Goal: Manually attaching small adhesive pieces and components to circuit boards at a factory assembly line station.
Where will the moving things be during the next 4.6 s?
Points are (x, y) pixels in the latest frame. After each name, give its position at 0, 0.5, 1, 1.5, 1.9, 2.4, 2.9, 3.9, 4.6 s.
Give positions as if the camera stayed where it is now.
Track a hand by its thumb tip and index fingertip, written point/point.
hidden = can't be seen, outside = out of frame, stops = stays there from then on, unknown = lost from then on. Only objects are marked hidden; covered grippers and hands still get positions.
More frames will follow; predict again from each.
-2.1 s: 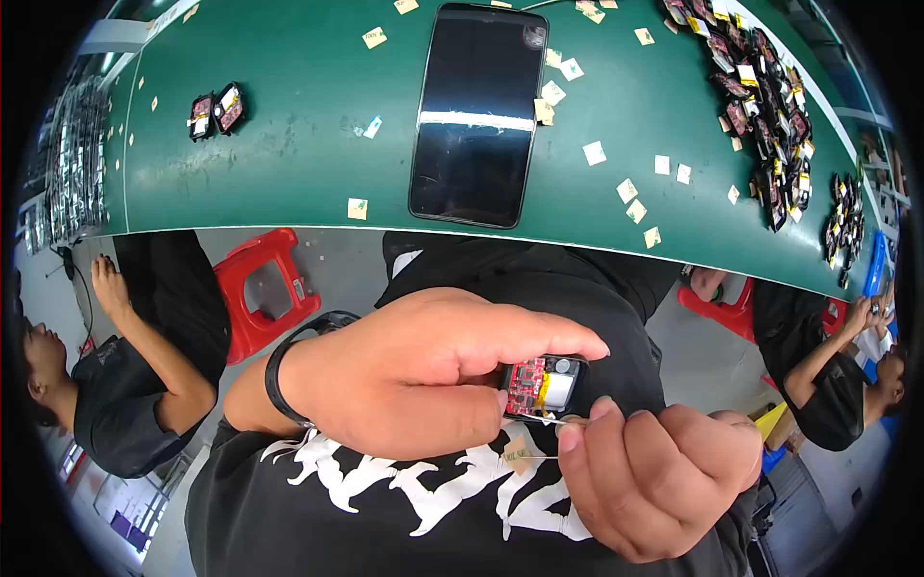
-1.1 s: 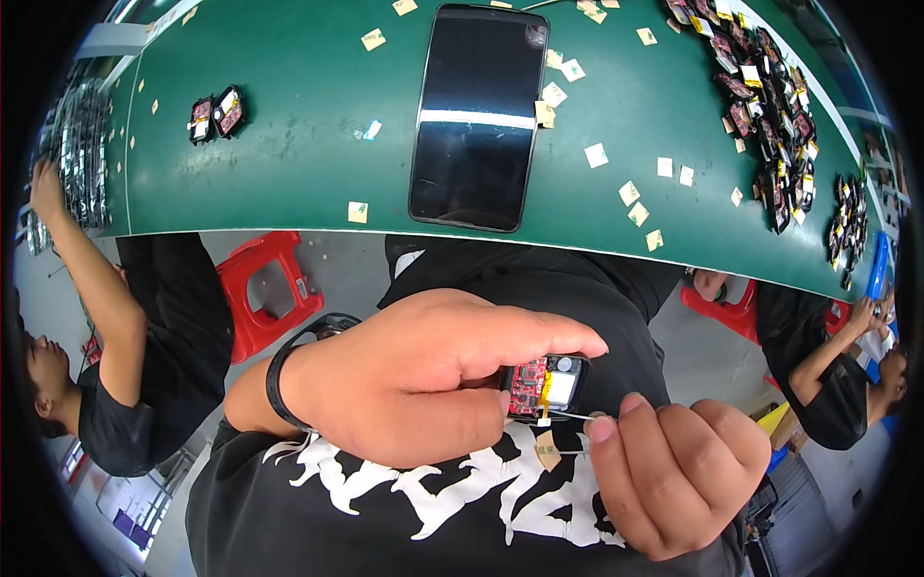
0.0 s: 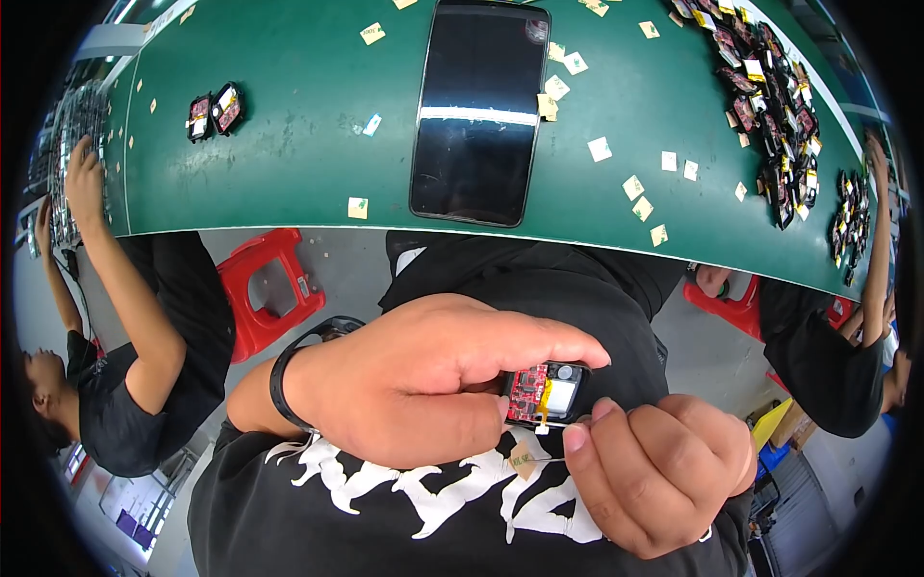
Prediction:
black watch case with red circuit board: (544, 394) (535, 405) (537, 365) (539, 356) (539, 355) (276, 156) (198, 152) (190, 167) (190, 167)
black watch case with red circuit board: hidden hidden hidden hidden hidden hidden (777, 207) (637, 204) (601, 205)
metal tweezers with stuck paper backings: (560, 441) (551, 449) (630, 406) (640, 394) (639, 388) (750, 294) (779, 275) (763, 291) (713, 338)
left hand: (485, 406)/(593, 351) (465, 407)/(584, 366) (517, 384)/(579, 324) (483, 383)/(578, 293) (476, 385)/(580, 293) (271, 172)/(261, 142) (180, 167)/(170, 177) (721, 225)/(733, 176) (670, 308)/(702, 215)
right hand: (595, 436)/(579, 426) (592, 443)/(574, 434) (642, 402)/(641, 382) (629, 386)/(649, 367) (628, 385)/(645, 367) (733, 302)/(737, 286) (766, 263)/(780, 261) (738, 283)/(797, 251) (710, 372)/(723, 322)

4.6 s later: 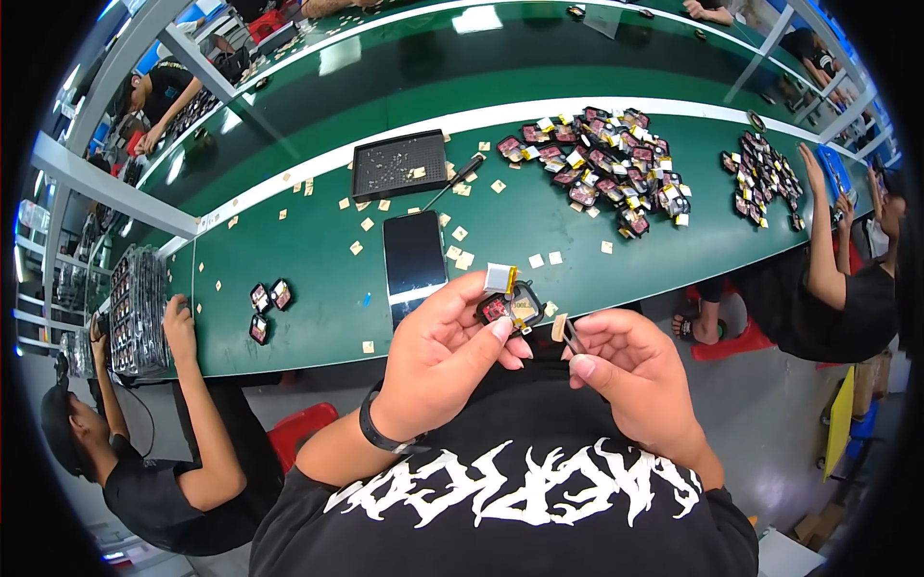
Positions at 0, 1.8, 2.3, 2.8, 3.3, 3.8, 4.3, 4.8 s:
black watch case with red circuit board: (510, 307) (494, 318) (500, 315) (502, 317) (499, 329) (498, 330) (467, 318) (315, 318)
metal tweezers with stuck paper backings: (572, 339) (536, 304) (544, 312) (541, 308) (550, 295) (553, 301) (567, 302) (624, 287)
left hand: (504, 327)/(511, 278) (493, 315)/(499, 289) (501, 321)/(508, 292) (497, 328)/(505, 296) (501, 339)/(509, 307) (488, 335)/(503, 304) (449, 329)/(461, 295) (305, 319)/(300, 316)
right hand: (583, 360)/(575, 327) (532, 323)/(531, 312) (525, 317)/(527, 304) (516, 318)/(519, 312) (515, 321)/(519, 316) (522, 321)/(516, 314) (565, 317)/(563, 304) (715, 224)/(713, 222)

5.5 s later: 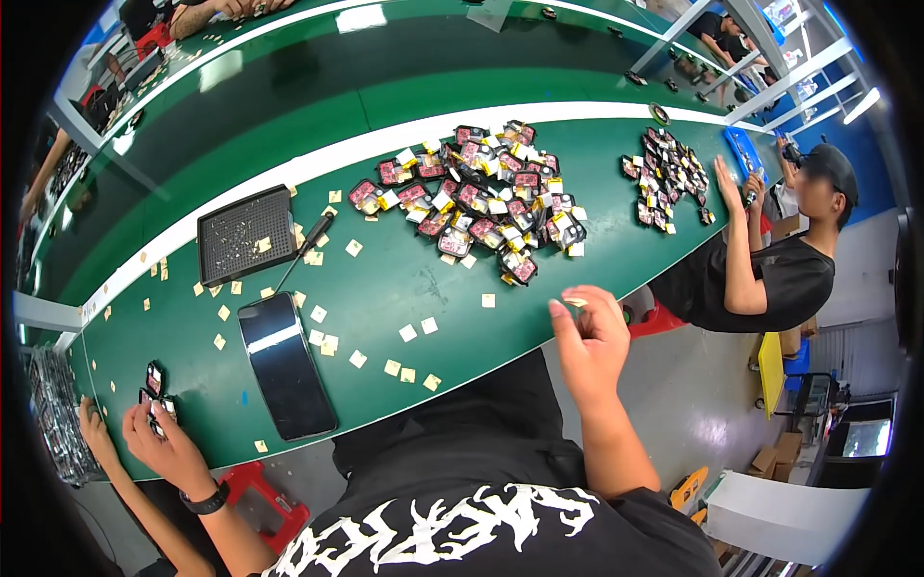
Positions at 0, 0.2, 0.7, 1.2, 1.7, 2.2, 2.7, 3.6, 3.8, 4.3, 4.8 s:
black watch case with red circuit board: (521, 267) (518, 269) (492, 334) (398, 398) (384, 402) (398, 413) (391, 427) (380, 444) (379, 442) (377, 441) (379, 448)
metal tweezers with stuck paper backings: (580, 312) (540, 290) (533, 361) (458, 396) (439, 443) (430, 417) (426, 429) (419, 443) (419, 442) (418, 427) (410, 440)
left hand: (156, 404)/(146, 401) (186, 419)/(179, 410) (382, 436)/(381, 388) (394, 412)/(395, 375) (395, 419)/(400, 375) (398, 431)/(395, 388) (396, 449)/(400, 404) (378, 459)/(397, 435) (380, 462)/(399, 440) (374, 461)/(389, 437) (385, 467)/(394, 440)
right hand: (557, 307)/(570, 299) (513, 286)/(533, 265) (492, 362)/(507, 337) (431, 425)/(430, 385) (431, 446)/(409, 425) (429, 432)/(436, 419) (417, 441)/(437, 429) (404, 461)/(429, 448) (406, 459)/(429, 444) (420, 449)/(435, 429) (406, 440)/(394, 430)

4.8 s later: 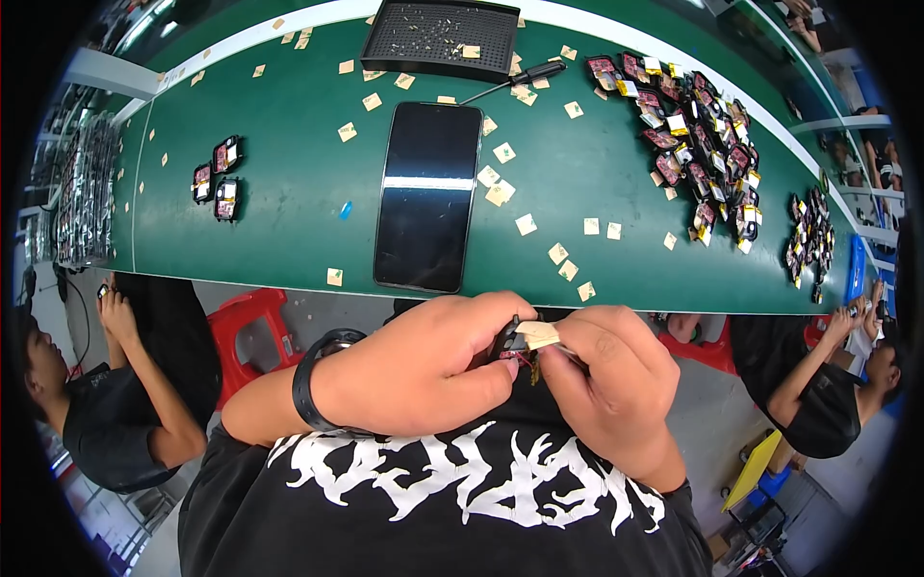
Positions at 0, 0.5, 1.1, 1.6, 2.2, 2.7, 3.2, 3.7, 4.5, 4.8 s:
black watch case with red circuit board: (513, 342) (513, 343) (510, 338) (504, 348) (488, 357) (476, 350) (460, 338) (458, 347) (468, 358) (468, 360)
metal tweezers with stuck paper backings: (560, 348) (563, 338) (561, 326) (548, 353) (599, 332) (560, 383) (566, 331) (556, 382) (542, 394) (523, 398)
left hand: (502, 368)/(527, 339) (501, 371)/(533, 337) (504, 364)/(536, 332) (492, 381)/(540, 339) (470, 378)/(519, 337) (465, 376)/(499, 334) (466, 369)/(485, 335) (458, 368)/(481, 319) (441, 375)/(481, 340) (442, 380)/(485, 344)
right hand: (547, 345)/(556, 328) (542, 342)/(558, 326) (540, 339)/(555, 314) (529, 352)/(543, 329) (559, 339)/(574, 326) (505, 399)/(516, 351) (507, 352)/(510, 335) (495, 375)/(504, 346) (487, 387)/(495, 369) (488, 384)/(483, 367)

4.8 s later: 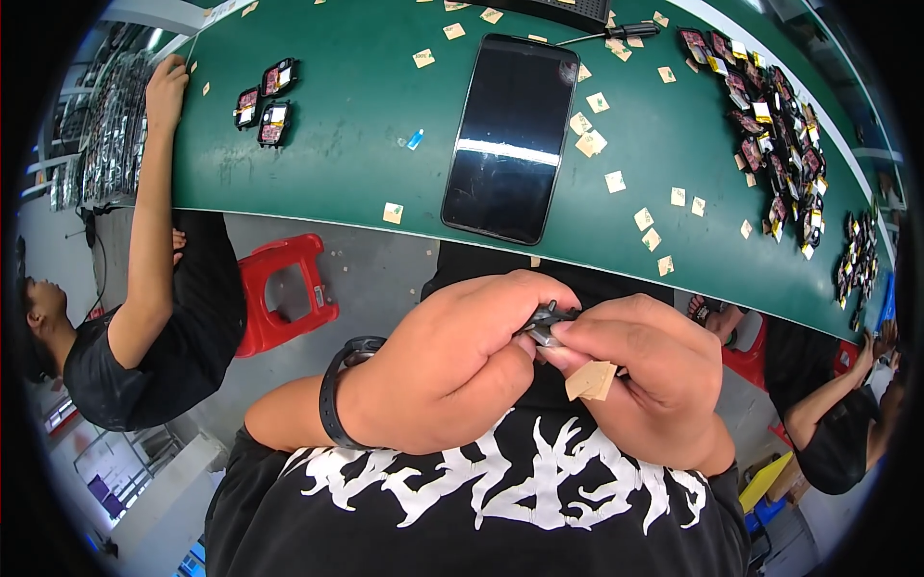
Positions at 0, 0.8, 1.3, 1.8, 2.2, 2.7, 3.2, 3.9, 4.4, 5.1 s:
black watch case with red circuit board: (546, 323) (505, 292) (459, 223) (439, 211) (427, 215) (432, 230) (429, 237) (284, 169) (280, 134) (274, 129)
black watch case with red circuit board: hidden hidden hidden hidden hidden hidden hidden hidden (775, 196) (572, 223)
metal tweezers with stuck paper backings: (603, 374) (613, 284) (722, 266) (714, 227) (711, 231) (709, 229) (711, 233) (695, 229) (689, 244) (677, 270)
left hand: (512, 343)/(566, 307) (508, 303)/(523, 268) (455, 227)/(479, 211) (430, 237)/(461, 162) (442, 219)/(476, 185) (447, 238)/(473, 215) (401, 301)/(446, 163) (286, 181)/(280, 164) (264, 138)/(245, 112) (566, 242)/(584, 189)
right hand: (563, 354)/(568, 332) (566, 320)/(577, 291) (730, 250)/(697, 252) (738, 207)/(696, 216) (732, 212)/(696, 218) (732, 212)/(697, 219) (737, 213)/(707, 244) (710, 217)/(685, 246) (761, 204)/(772, 195) (663, 285)/(654, 251)

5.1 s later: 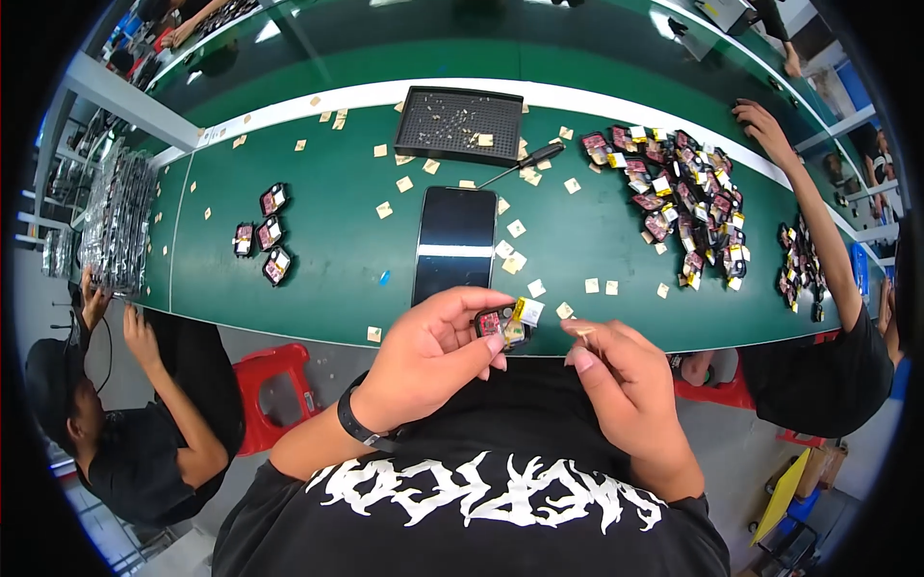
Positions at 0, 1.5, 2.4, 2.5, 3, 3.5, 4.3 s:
black watch case with red circuit board: (502, 326) (495, 342) (514, 347) (517, 346) (523, 353) (513, 365) (472, 345)
metal tweezers with stuck paper backings: (589, 343) (558, 357) (587, 371) (596, 358) (586, 334) (574, 355) (600, 358)
left hand: (498, 341)/(510, 299) (503, 348)/(510, 321) (507, 360)/(519, 343) (508, 366)/(525, 343) (513, 377)/(531, 328) (509, 378)/(524, 347) (438, 359)/(460, 329)
right hand: (579, 357)/(568, 334) (552, 373)/(565, 331) (534, 369)/(545, 352) (537, 364)/(551, 347) (541, 348)/(541, 341) (540, 374)/(534, 360) (577, 365)/(577, 354)

